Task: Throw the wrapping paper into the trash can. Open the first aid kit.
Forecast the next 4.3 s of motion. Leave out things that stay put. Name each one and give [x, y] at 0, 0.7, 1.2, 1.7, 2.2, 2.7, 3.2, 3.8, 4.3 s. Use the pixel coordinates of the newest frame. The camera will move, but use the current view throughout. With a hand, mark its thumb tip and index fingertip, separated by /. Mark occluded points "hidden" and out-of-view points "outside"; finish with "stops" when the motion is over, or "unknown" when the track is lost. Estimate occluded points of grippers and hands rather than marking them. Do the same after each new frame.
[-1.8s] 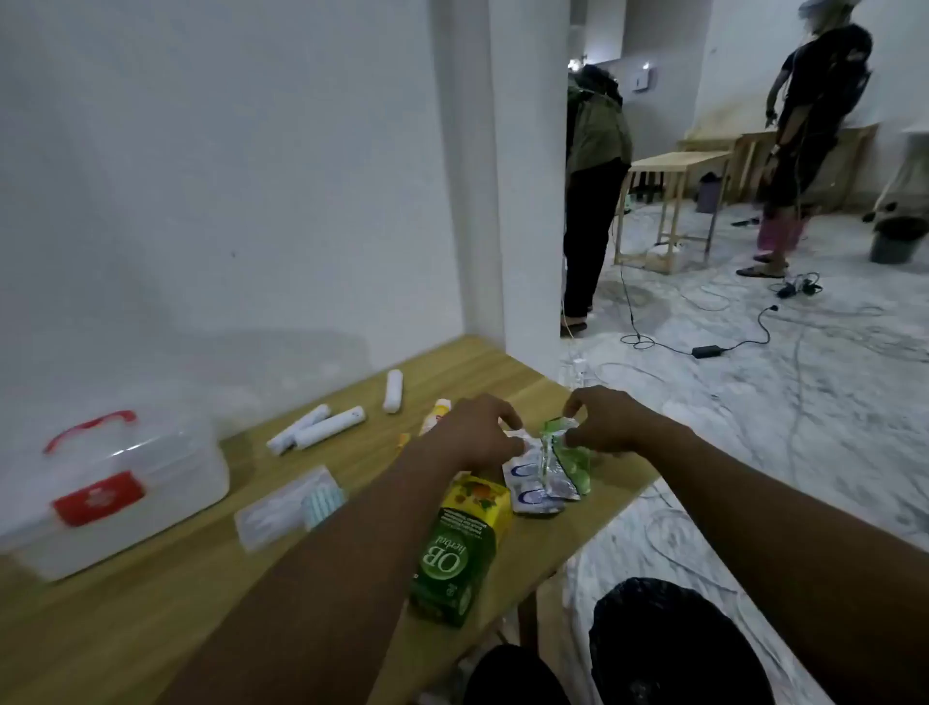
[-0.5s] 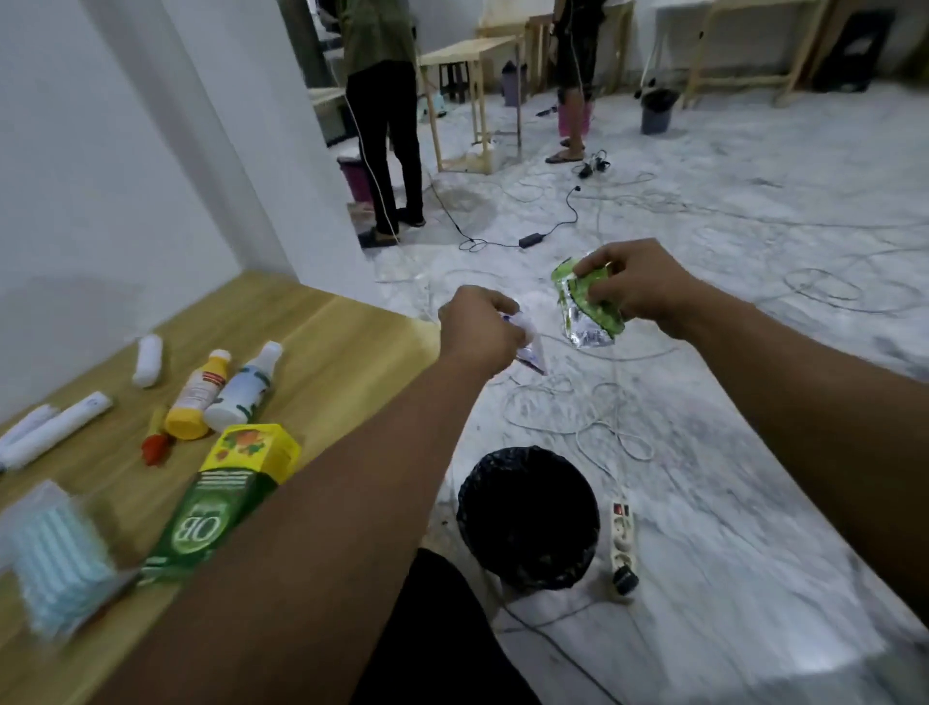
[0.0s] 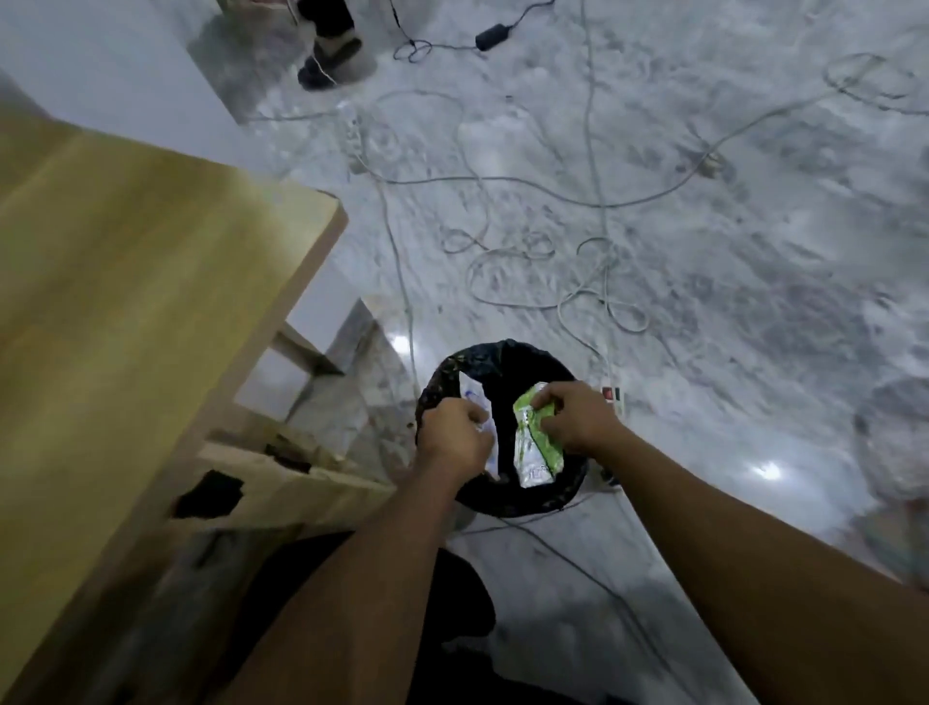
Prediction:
green and silver wrapper: [534, 440] [500, 435] [500, 435] hidden hidden hidden hidden hidden hidden
left hand: [480, 434]/[485, 416] [495, 407]/[482, 389] [427, 306]/[394, 259] unknown
right hand: [548, 421]/[533, 412] [519, 385]/[501, 374] [489, 232]/[448, 211] unknown

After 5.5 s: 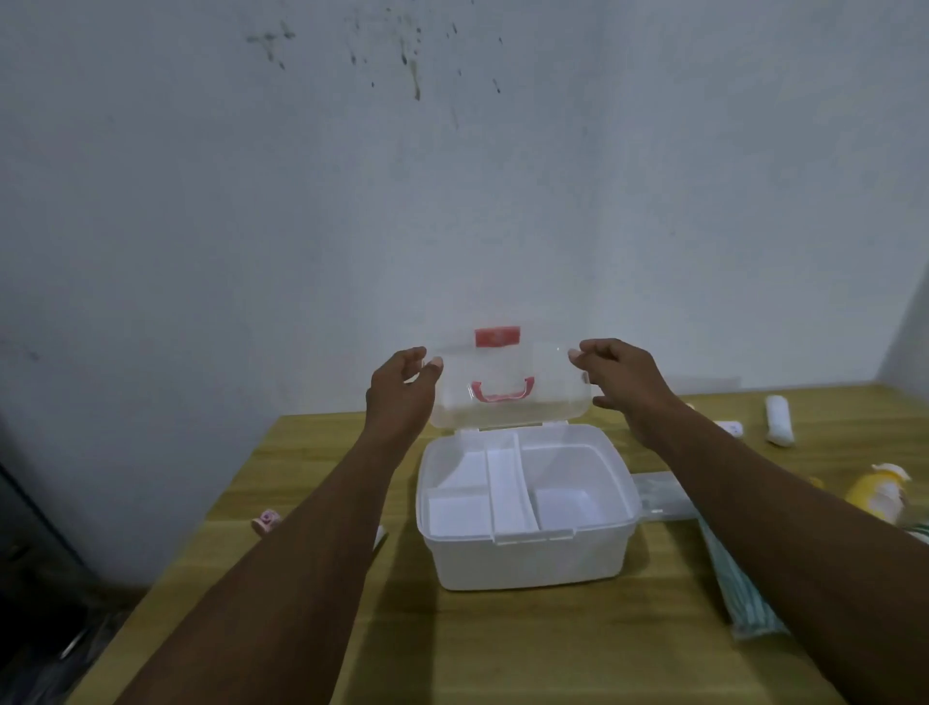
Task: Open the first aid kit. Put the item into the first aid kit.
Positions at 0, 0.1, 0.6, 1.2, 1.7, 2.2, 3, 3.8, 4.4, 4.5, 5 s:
white first aid box with red latch: [523, 494] [526, 503] [528, 508] [527, 507] [537, 518] [547, 508] stops
green and yellow OB Herbal box: outside outside outside outside outside outside [835, 567] [570, 485] [592, 514] stops
left hand: [440, 358]/[429, 350] [444, 371]/[434, 364] [441, 402]/[432, 400] [446, 460]/[426, 438] [488, 442]/[461, 410] [516, 465]/[486, 431] [493, 458]/[463, 424] [455, 459]/[445, 424] [452, 454]/[446, 427] stops
right hand: [571, 352]/[577, 348] [567, 366]/[572, 363] [563, 397]/[568, 400] [600, 448]/[608, 444] [675, 469]/[674, 479] outside/[869, 618] [807, 550]/[752, 465] [588, 489]/[575, 457] [590, 450]/[600, 457] [582, 456]/[590, 469] [583, 441]/[592, 465]

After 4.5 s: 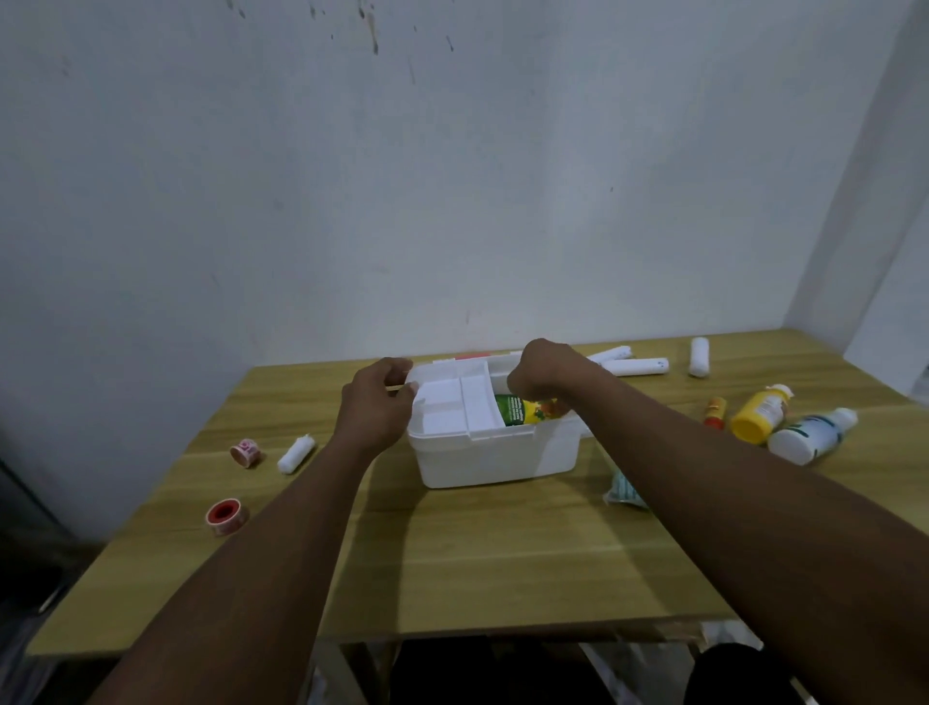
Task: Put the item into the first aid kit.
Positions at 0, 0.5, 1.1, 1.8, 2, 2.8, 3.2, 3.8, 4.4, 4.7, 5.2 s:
clear plastic packet: [593, 421] [593, 421] [593, 421] [599, 412] [601, 365] [505, 391] [507, 401] [524, 400] stops
teal striped packet: [626, 490] [626, 490] [626, 490] [626, 490] [626, 490] [626, 490] [626, 490] [626, 490] [677, 501] [667, 485] [609, 402]
left hand: [411, 381]/[407, 362] [411, 379]/[407, 365] [409, 379]/[405, 366] [404, 385]/[409, 366] [405, 385]/[409, 366] [406, 384]/[407, 364] [409, 386]/[410, 366] [416, 384]/[417, 365] [433, 384]/[426, 371] stops
right hand: [524, 376]/[530, 385] [525, 365]/[532, 382] [542, 340]/[532, 345] [598, 438]/[601, 392] [597, 399]/[613, 355] [504, 415]/[515, 368] [519, 384]/[529, 381] [530, 377]/[523, 382] [635, 429]/[658, 422] [632, 421]/[655, 422] [581, 329]/[629, 316]

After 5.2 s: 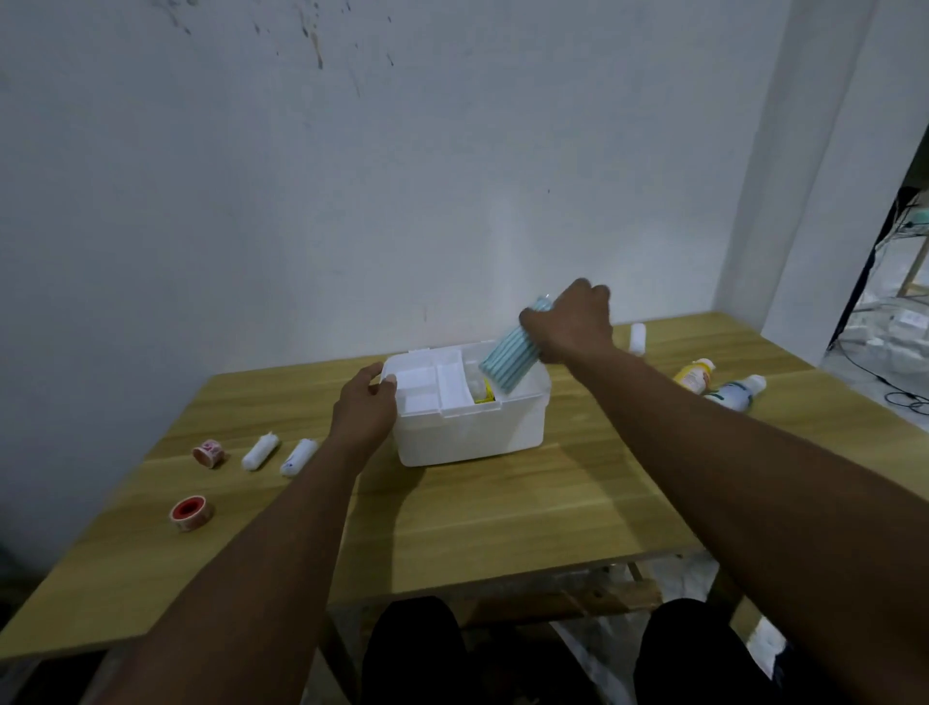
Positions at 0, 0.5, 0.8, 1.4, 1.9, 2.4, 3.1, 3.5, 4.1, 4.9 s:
teal striped packet: [515, 350] [484, 393] hidden hidden hidden hidden hidden hidden hidden [489, 403]
left hand: [386, 375]/[383, 362] [389, 374]/[383, 360] [390, 374]/[384, 360] [387, 374]/[386, 360] [388, 374]/[385, 359] [382, 375]/[383, 361] [387, 373]/[386, 362] [390, 366]/[385, 357] [463, 319]/[453, 299] [713, 357]/[691, 349]
right hand: [521, 313]/[564, 301] [505, 365]/[512, 358] [504, 318]/[526, 375] [483, 315]/[512, 353] [470, 317]/[500, 347] [473, 326]/[503, 349] [471, 331]/[502, 346] [526, 338]/[527, 340] [624, 326]/[624, 336] [732, 371]/[753, 377]

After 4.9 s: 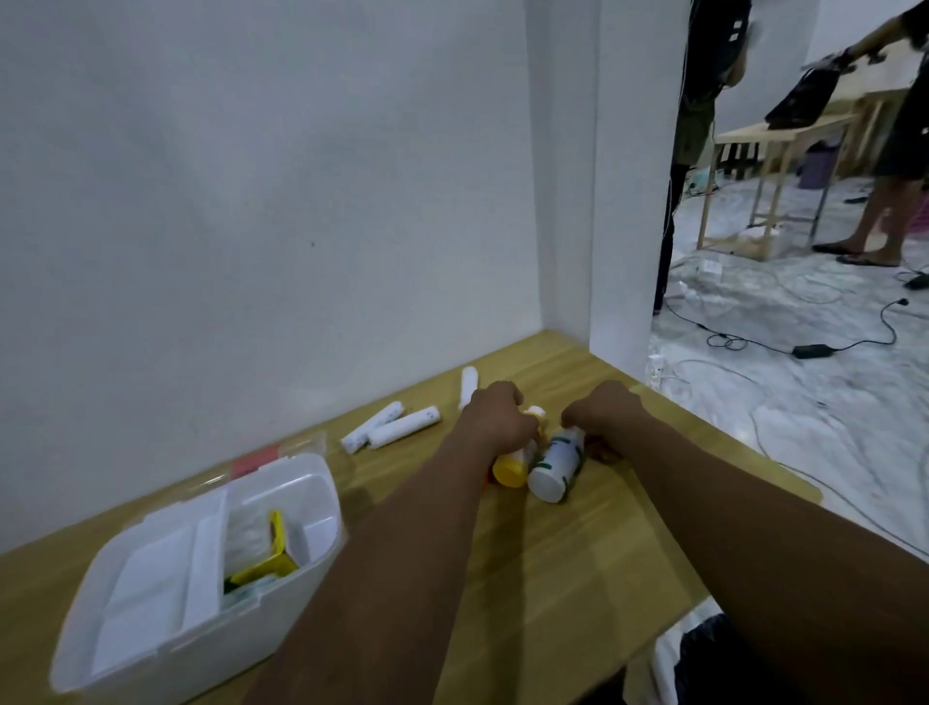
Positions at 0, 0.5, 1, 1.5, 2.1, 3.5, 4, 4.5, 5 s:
yellow bottle with white cap: [515, 456] [509, 445] [183, 456] [233, 514] [261, 551] [297, 508] stops
white bottle with green label: [557, 464] [557, 444] [250, 461] [239, 564] [250, 591] [246, 563] stops
bunch of white gauze rolls: [392, 426] [392, 426] [392, 426] [392, 426] [392, 426] [392, 426] [354, 443] [348, 431] [416, 401]
left hand: [538, 410]/[518, 399] [520, 394]/[505, 392] [244, 360]/[221, 361] [280, 456]/[268, 440] [288, 510]/[297, 484] [231, 454]/[235, 451] [198, 475]/[199, 487] [217, 466]/[212, 482] [226, 457]/[221, 467]
right hand: [561, 420]/[582, 422] [555, 390]/[576, 395] [272, 350]/[300, 346] [271, 484]/[277, 457] [291, 549]/[289, 521] [417, 436]/[419, 408] [397, 452]/[393, 439] [379, 437]/[378, 422] [438, 409]/[448, 389]

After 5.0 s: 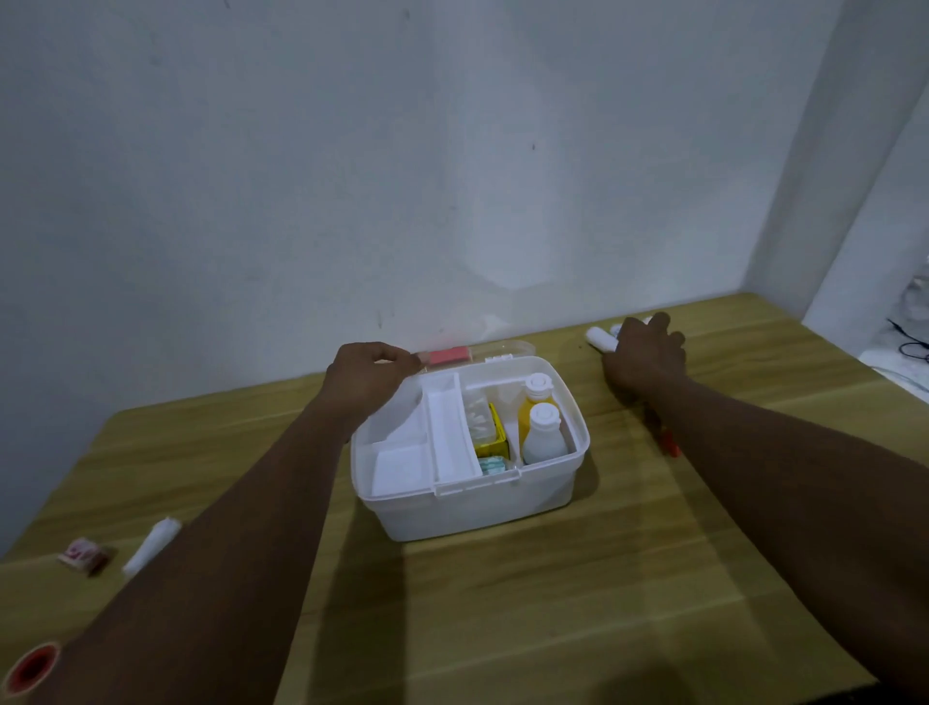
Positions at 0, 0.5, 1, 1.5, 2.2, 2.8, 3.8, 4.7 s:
bunch of white gauze rolls: [608, 339] [587, 285] [516, 348] [521, 372] [514, 395] [507, 391] [507, 395] [521, 389]
small orange bottle with red cap: [668, 440] [668, 440] [668, 440] [668, 440] [668, 440] [668, 440] [668, 440] [596, 322]
left hand: [425, 351]/[416, 360] [409, 370]/[398, 368] [410, 384]/[386, 368] [407, 391]/[387, 371] [402, 390]/[387, 368] [401, 390]/[387, 368] [400, 390]/[387, 366] [392, 367]/[376, 373]
right hand: [615, 353]/[627, 335] [576, 287]/[591, 281] [512, 355]/[512, 342] [527, 383]/[511, 366] [501, 374]/[505, 369] [506, 386]/[502, 371] [511, 365]/[525, 361] [581, 317]/[591, 319]

